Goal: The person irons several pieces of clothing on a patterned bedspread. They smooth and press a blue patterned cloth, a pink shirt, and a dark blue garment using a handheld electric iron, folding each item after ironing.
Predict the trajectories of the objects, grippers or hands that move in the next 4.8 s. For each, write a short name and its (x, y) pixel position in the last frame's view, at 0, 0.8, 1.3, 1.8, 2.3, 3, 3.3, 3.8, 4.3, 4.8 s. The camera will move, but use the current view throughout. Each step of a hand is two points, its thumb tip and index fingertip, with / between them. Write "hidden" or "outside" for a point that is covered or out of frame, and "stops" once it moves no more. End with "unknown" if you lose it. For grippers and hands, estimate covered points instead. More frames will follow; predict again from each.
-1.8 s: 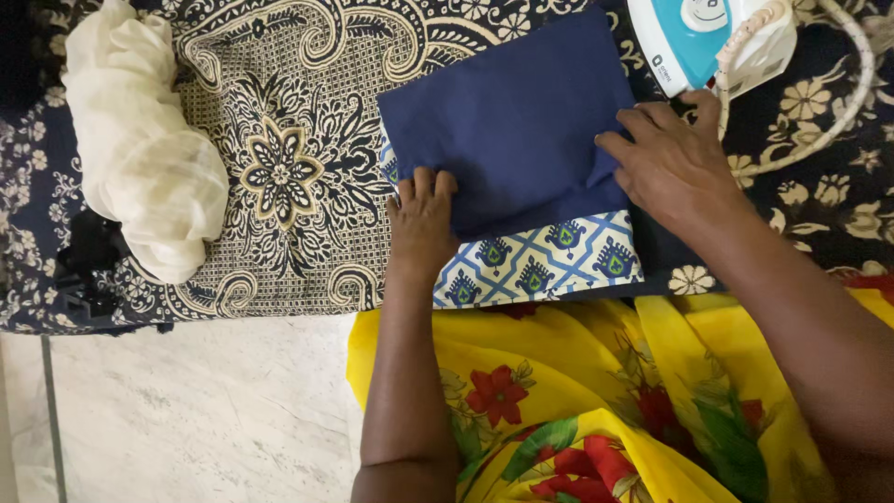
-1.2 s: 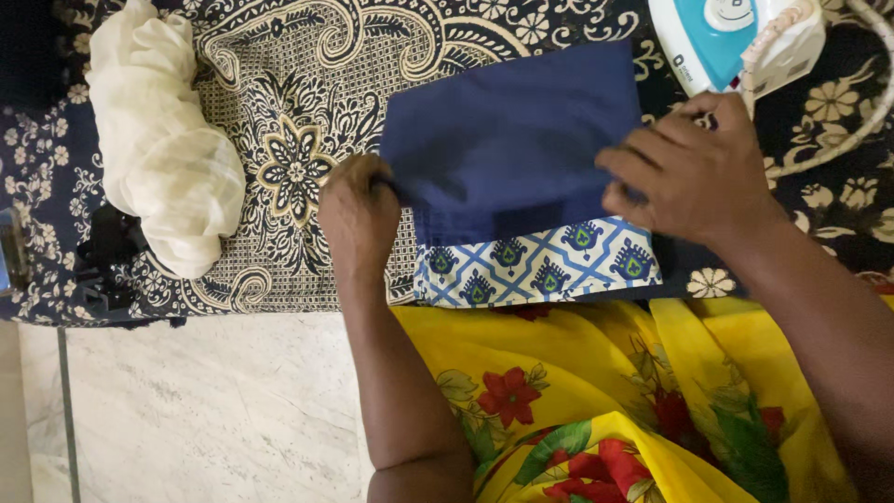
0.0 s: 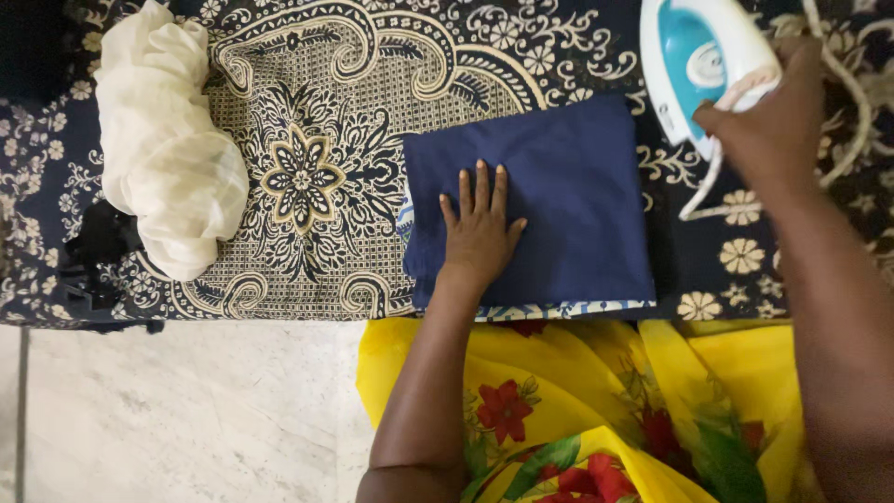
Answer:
white and teal electric iron: (705, 67) (664, 107) (563, 188) (643, 145) (610, 157) (566, 208) (640, 118) (579, 216) (679, 116) (688, 156)
left hand: (525, 222)/(497, 164) (543, 216)/(459, 145) (558, 237)/(495, 126) (527, 210)/(448, 140) (471, 164)/(439, 170) (482, 223)/(457, 179) (489, 233)/(451, 176) (524, 220)/(506, 125) (586, 203)/(516, 120) (624, 235)/(545, 133)
right hand: (709, 117)/(771, 61) (698, 130)/(724, 44) (630, 206)/(622, 131) (699, 154)/(707, 81) (687, 156)/(676, 88) (649, 196)/(621, 146) (703, 121)/(704, 41) (666, 209)/(640, 158) (758, 119)/(755, 37) (761, 169)/(765, 85)

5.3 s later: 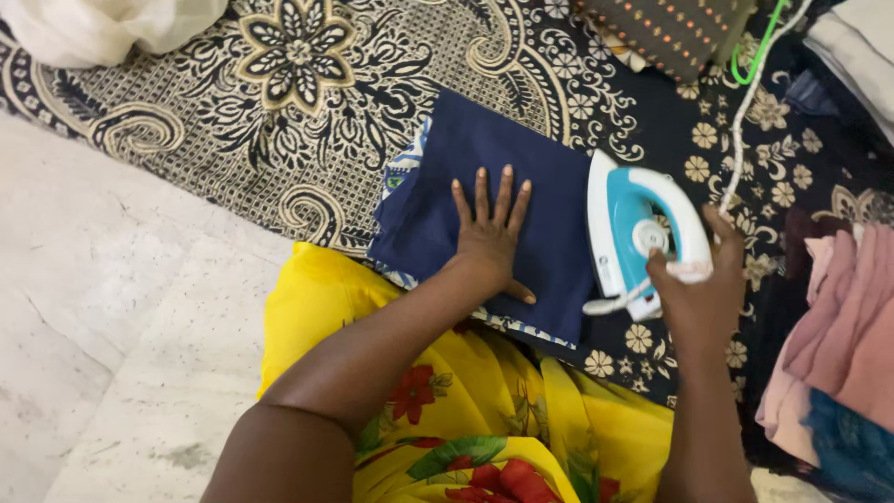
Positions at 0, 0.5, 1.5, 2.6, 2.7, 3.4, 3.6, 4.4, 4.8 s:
white and teal electric iron: (645, 231) (612, 231) (618, 208) (593, 266) (595, 254) (500, 218) (503, 208) (738, 235) (743, 250)
left hand: (529, 305)/(525, 182) (525, 312)/(532, 194) (523, 311)/(529, 194) (534, 368)/(555, 374) (536, 343)/(551, 345) (452, 265)/(450, 140) (445, 266)/(446, 141) (474, 151)/(407, 99) (468, 151)/(425, 114)
right hand: (646, 259)/(702, 210) (595, 253)/(666, 202) (600, 227)/(656, 185) (580, 341)/(600, 309) (579, 328)/(598, 299) (512, 297)/(527, 240) (510, 287)/(526, 232) (711, 274)/(761, 259) (600, 235)/(653, 198)

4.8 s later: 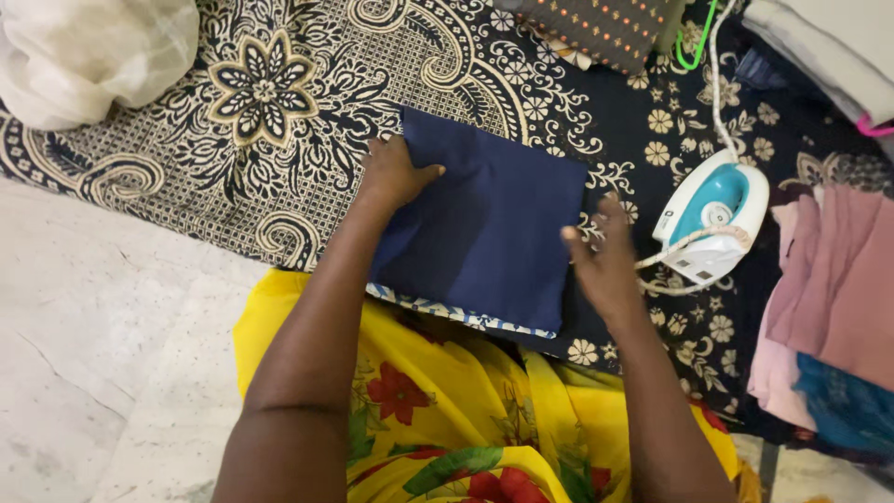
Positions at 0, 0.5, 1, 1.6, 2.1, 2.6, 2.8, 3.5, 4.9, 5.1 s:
navy blue folded garment with patterned border: (479, 224) (507, 228) (562, 174) (515, 226) (512, 225) (542, 241) (570, 242) stops
white and teal electric iron: (714, 217) (714, 217) (714, 217) (714, 217) (692, 237) (637, 204) (548, 248) (634, 227) (563, 231) (614, 228)
left hand: (442, 173)/(399, 146) (481, 218)/(468, 150) (450, 163)/(443, 131) (401, 189)/(405, 194) (476, 220)/(468, 162) (437, 226)/(442, 189) (438, 232)/(431, 206) (467, 220)/(449, 159) (486, 257)/(465, 165) (475, 255)/(448, 164)
right hand: (577, 234)/(623, 191) (541, 247)/(602, 211) (624, 219)/(632, 204) (591, 278)/(573, 275) (691, 242)/(719, 237) (636, 243)/(679, 197) (548, 275)/(566, 222) (641, 230)/(669, 198) (574, 254)/(593, 213) (624, 241)/(650, 202)

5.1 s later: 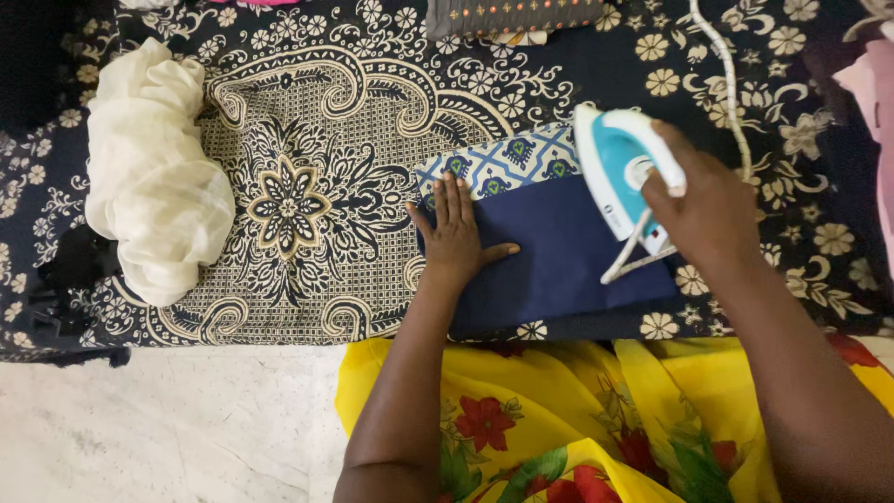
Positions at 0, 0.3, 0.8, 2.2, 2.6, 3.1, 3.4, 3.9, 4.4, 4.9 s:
white and teal electric iron: (629, 170) (624, 187) (615, 195) (548, 231) (573, 194) (560, 214) (552, 237) (622, 163) (538, 253) (607, 173)
left hand: (518, 251)/(455, 182) (524, 259)/(463, 176) (512, 286)/(458, 183) (485, 299)/(436, 193) (488, 299)/(436, 192) (488, 299)/(438, 194) (490, 298)/(439, 192) (489, 299)/(440, 193) (491, 294)/(439, 192) (494, 292)/(436, 188)
right hand: (647, 180)/(656, 125) (645, 206)/(645, 152) (655, 206)/(652, 153) (581, 240)/(568, 194) (607, 200)/(601, 152) (593, 228)/(586, 176) (589, 245)/(572, 197) (643, 169)/(652, 120) (574, 261)/(554, 216) (630, 186)/(633, 135)

